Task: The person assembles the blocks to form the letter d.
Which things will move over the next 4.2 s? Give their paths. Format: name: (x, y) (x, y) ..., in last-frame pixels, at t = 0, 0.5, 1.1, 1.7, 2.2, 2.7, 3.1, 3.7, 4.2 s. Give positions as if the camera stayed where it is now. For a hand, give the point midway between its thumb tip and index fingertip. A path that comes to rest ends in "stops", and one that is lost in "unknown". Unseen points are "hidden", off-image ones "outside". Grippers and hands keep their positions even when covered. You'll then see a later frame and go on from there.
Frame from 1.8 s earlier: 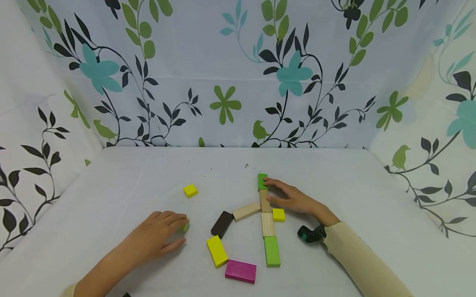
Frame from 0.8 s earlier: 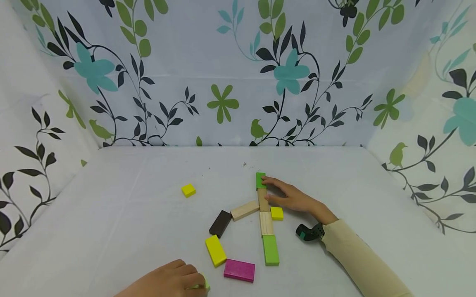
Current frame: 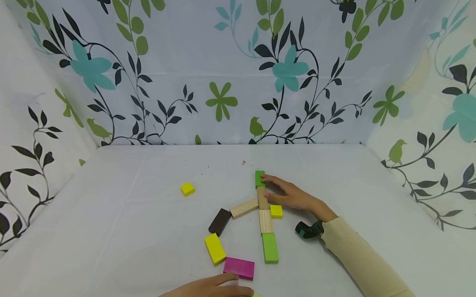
light green square block: (256, 295) (268, 289) (265, 274) (262, 271) (258, 271) stops
yellow square block: (187, 189) (187, 189) (187, 189) (187, 189) (187, 189) (187, 189) (192, 189) (193, 209) (191, 246)
left hand: outside outside outside (252, 287) (231, 238) (196, 202) (191, 201) (190, 223) (191, 262)

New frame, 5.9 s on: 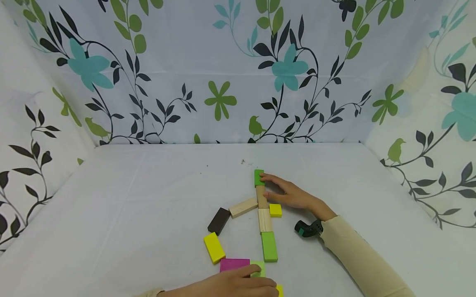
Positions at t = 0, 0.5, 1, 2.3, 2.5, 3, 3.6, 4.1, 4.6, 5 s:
yellow square block: (279, 290) (281, 276) (275, 271) (272, 270) stops
left hand: outside outside (270, 295) (237, 233) (232, 227) (235, 220) (239, 218) (236, 215) (221, 218) (222, 215)

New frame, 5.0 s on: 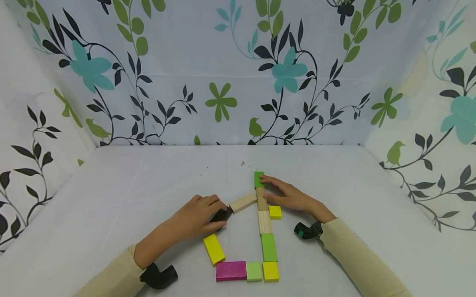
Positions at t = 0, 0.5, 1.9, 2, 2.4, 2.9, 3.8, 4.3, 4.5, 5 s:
left hand: (221, 217) (211, 232) (212, 247) (212, 248) (210, 248) (219, 267) (216, 267) (213, 265) (215, 264) (222, 264)

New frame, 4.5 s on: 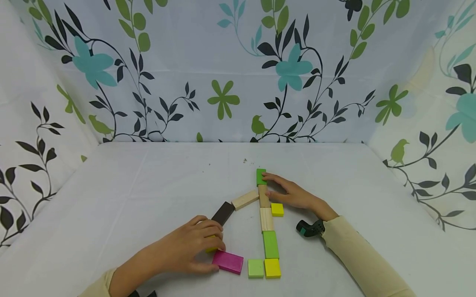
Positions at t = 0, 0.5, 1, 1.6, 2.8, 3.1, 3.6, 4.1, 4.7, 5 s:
yellow square block: (272, 268) (272, 268) (272, 268) (272, 268) (264, 268) stops
yellow square block: (277, 210) (277, 210) (277, 210) (277, 210) (277, 210) (277, 210) (280, 210) (285, 221) (297, 266) (293, 277)
left hand: (218, 259) (225, 260) (253, 269) (251, 268) (255, 278) (262, 263) (272, 222) (278, 232) (286, 282) (278, 294)

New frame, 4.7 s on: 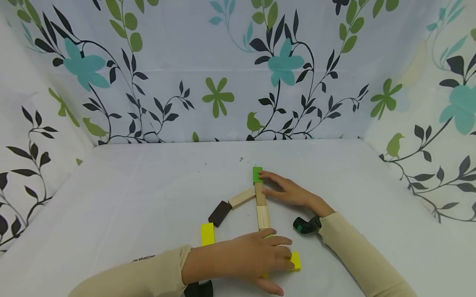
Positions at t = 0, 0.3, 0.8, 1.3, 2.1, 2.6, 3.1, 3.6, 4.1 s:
yellow square block: (295, 262) (290, 273) (279, 272) (277, 268) (277, 267) (275, 265) stops
left hand: (283, 278) (275, 290) (268, 291) (264, 287) (267, 286) (265, 285) (239, 257) (230, 264) (219, 229)

